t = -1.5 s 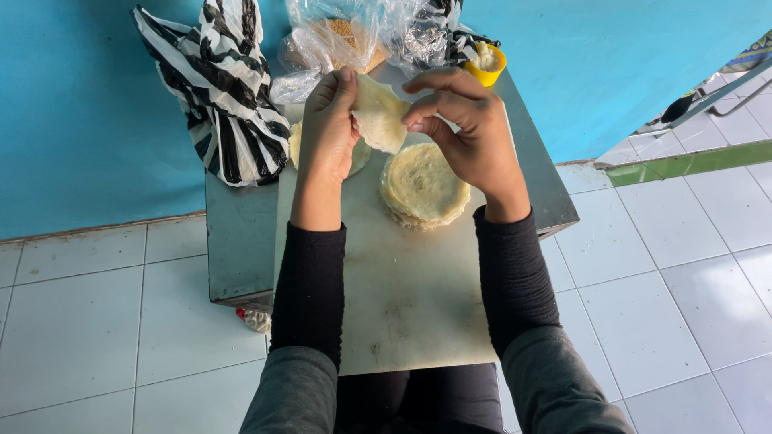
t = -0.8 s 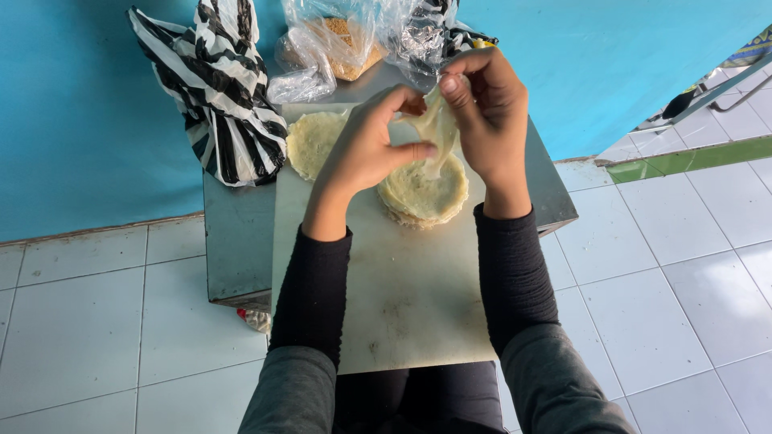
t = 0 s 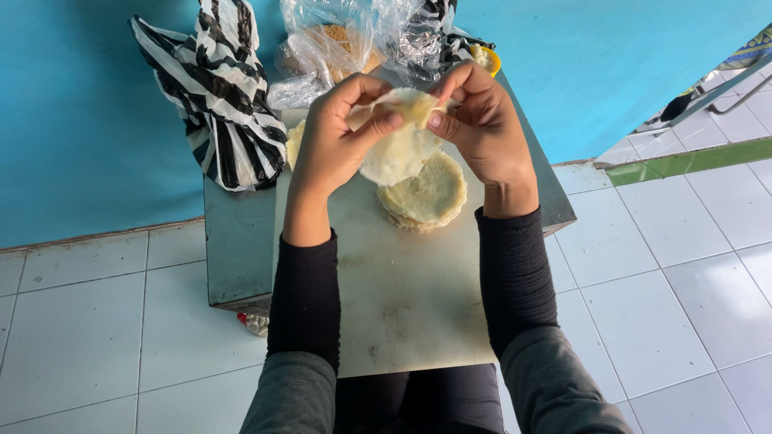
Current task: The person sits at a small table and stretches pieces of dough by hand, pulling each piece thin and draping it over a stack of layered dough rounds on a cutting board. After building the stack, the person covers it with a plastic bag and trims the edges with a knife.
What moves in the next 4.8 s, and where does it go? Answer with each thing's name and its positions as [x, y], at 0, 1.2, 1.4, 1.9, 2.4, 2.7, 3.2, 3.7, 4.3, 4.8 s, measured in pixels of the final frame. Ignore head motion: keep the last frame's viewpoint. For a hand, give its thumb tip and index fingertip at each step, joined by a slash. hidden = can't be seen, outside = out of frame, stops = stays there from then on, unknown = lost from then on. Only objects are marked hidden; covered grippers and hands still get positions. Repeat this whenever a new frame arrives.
thin round dough sheet: [399, 139] [408, 117] [391, 142] [411, 112] [425, 142] [427, 143] [435, 173] [423, 186] stops
left hand: [404, 119]/[394, 102] [400, 91]/[401, 87] [408, 97]/[410, 94] [411, 103]/[408, 100] [426, 103]/[421, 107] [437, 110]/[429, 110] [416, 132]/[417, 131] [397, 153]/[393, 152] [391, 150]/[391, 148] [352, 176]/[345, 163]
right hand: [430, 117]/[444, 99] [458, 88]/[466, 81] [461, 106]/[465, 89] [471, 152]/[461, 137] [442, 128]/[436, 120] [424, 158]/[417, 122] [468, 151]/[465, 140] [447, 169]/[448, 160] [447, 166]/[449, 152] [440, 150]/[447, 132]

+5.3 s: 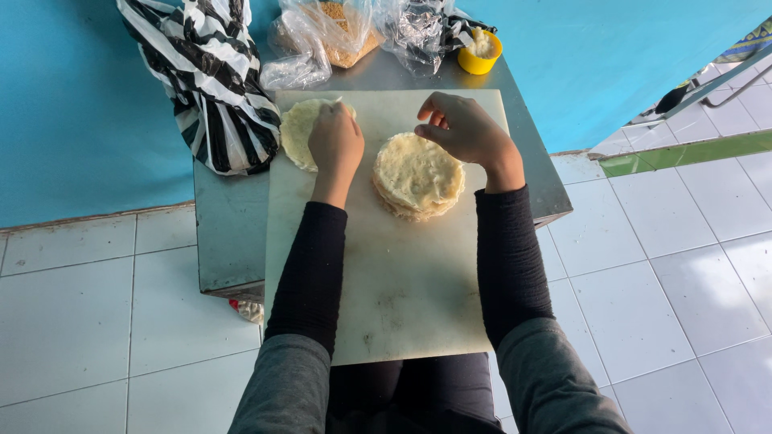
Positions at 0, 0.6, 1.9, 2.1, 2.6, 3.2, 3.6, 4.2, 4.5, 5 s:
thin round dough sheet: [306, 130] [403, 93] [424, 113] [430, 91] [430, 99] [453, 85] [490, 92] [433, 118] [419, 174] [420, 172]
thin round dough sheet: hidden hidden hidden hidden hidden [368, 108] [313, 153] [337, 181] [363, 201] [365, 203]
left hand: [352, 117]/[343, 114] [374, 63]/[399, 50] [405, 86]/[401, 67] [381, 84]/[391, 64] [370, 61]/[376, 54] [370, 66]/[364, 58] [353, 83]/[335, 49] [396, 112]/[392, 113] [394, 147]/[388, 142] [391, 145]/[385, 140]
right hand: [416, 129]/[423, 117] [399, 93]/[408, 79] [424, 85]/[433, 85] [450, 64]/[456, 67] [443, 63]/[436, 54] [499, 43]/[483, 37] [505, 59]/[493, 59] [466, 112]/[462, 101] [439, 146]/[442, 147] [441, 144]/[448, 143]

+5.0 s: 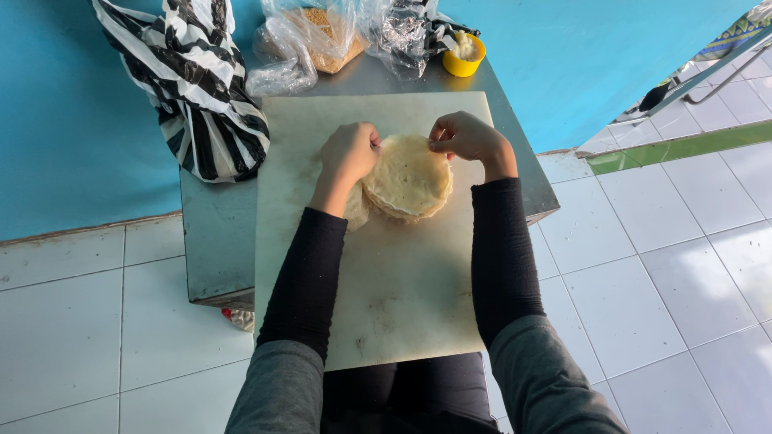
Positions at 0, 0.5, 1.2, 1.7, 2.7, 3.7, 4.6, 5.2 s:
thin round dough sheet: hidden [392, 156] [405, 129] [398, 131] [399, 115] [404, 98] [403, 121] [401, 115]
left hand: [380, 149]/[374, 144] [391, 99]/[385, 73] [386, 83]/[391, 84] [400, 95]/[394, 85] [395, 93]/[394, 81] [361, 94]/[372, 70] [383, 82]/[388, 80] [367, 77]/[373, 72]
right hand: [430, 147]/[436, 145] [397, 112]/[397, 97] [402, 95]/[407, 92] [411, 88]/[406, 89] [406, 85]/[402, 85] [434, 65]/[432, 67] [399, 95]/[404, 77] [385, 111]/[400, 65]

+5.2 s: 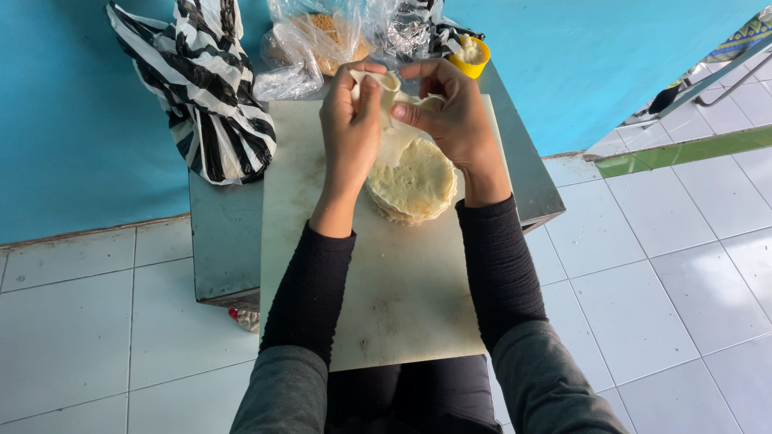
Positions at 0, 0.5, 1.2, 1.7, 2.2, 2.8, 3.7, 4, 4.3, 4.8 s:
thin round dough sheet: [405, 118] [406, 100] [437, 117] [415, 136] [412, 178] [413, 174] [413, 179] [412, 181] [413, 169] [409, 139]
thin round dough sheet: hidden [361, 112] hidden hidden [365, 204] [367, 204] [365, 204] [365, 203] [366, 203] [353, 180]
left hand: [372, 81]/[378, 76] [344, 64]/[348, 65] [395, 146]/[373, 76] [403, 132]/[386, 127] [391, 158]/[388, 147] [395, 159]/[385, 146] [394, 154]/[397, 147] [404, 159]/[409, 153] [400, 173]/[390, 151] [398, 133]/[392, 127]
right hand: [390, 114]/[404, 69] [421, 80]/[418, 78] [447, 100]/[442, 92] [457, 127]/[452, 125] [434, 149]/[437, 151] [442, 158]/[450, 148] [432, 170]/[422, 135] [424, 175]/[410, 139] [428, 153]/[428, 137] [456, 138]/[458, 123]

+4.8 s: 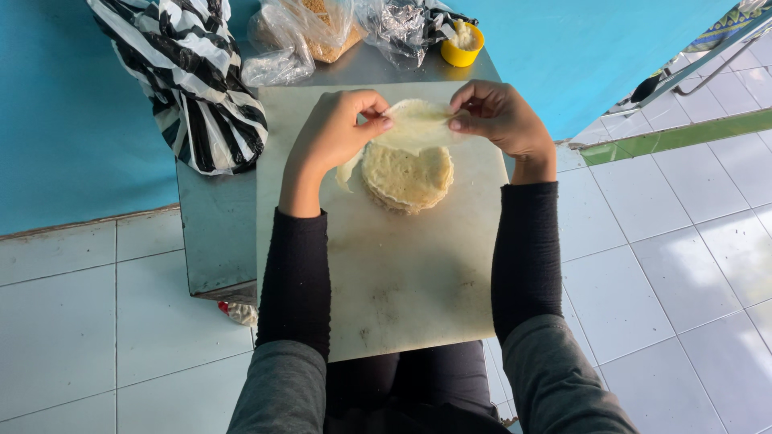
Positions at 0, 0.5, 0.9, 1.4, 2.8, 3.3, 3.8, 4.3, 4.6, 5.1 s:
thin round dough sheet: [416, 125] [413, 163] [420, 172] [420, 172] [420, 172] [420, 172] hidden hidden hidden hidden
thin round dough sheet: [347, 169] [356, 192] [355, 191] [380, 183] [477, 162] [435, 112] [410, 159] [411, 163] stops
left hand: [393, 121]/[387, 114] [386, 146]/[378, 136] [387, 138]/[371, 127] [440, 145]/[421, 82] [465, 173]/[452, 129] [380, 122]/[394, 121] [361, 180]/[379, 184] [373, 192]/[381, 185] [382, 197]/[384, 194] [376, 188]/[393, 166]
right hand: [451, 126]/[452, 110] [432, 140]/[435, 134] [427, 137]/[434, 117] [405, 162]/[391, 123] [482, 131]/[469, 133] [458, 136]/[454, 133] [442, 191]/[431, 189] [458, 176]/[442, 163] [457, 183]/[443, 168] [463, 172]/[446, 158]

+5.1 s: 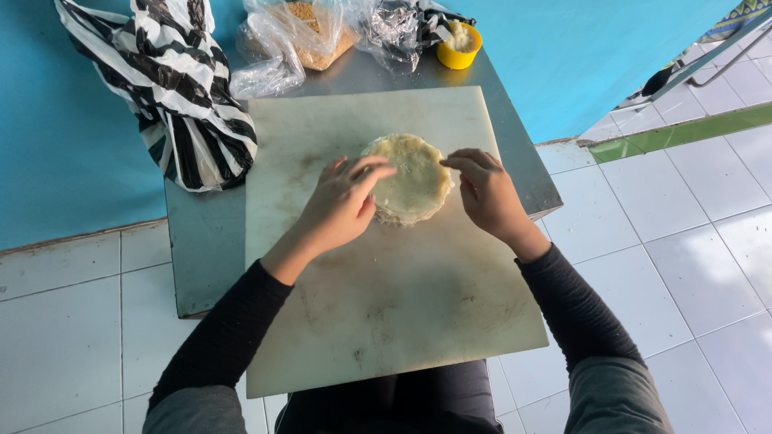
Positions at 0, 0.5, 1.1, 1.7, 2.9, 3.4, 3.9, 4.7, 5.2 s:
small black-and-white striped plastic bag: [429, 24] [429, 24] [429, 24] outside outside outside [545, 28] [553, 76] [442, 26]
empty clear plastic bag: [388, 34] [388, 34] [388, 34] outside [666, 200] [622, 76] outside [219, 31] [213, 18]
left hand: [373, 198]/[389, 175] [409, 186]/[392, 142] [445, 183]/[423, 142] [452, 196]/[431, 151] [530, 258]/[532, 148] [732, 387]/[765, 368] outside [288, 63]/[277, 62] [452, 127]/[443, 109]
right hand: [463, 179]/[444, 165] [409, 176]/[419, 139] [456, 50]/[449, 20] [424, 16]/[421, 6] outside [454, 37]/[459, 19] [528, 69]/[536, 54] [543, 117]/[553, 103] [467, 63]/[466, 52]

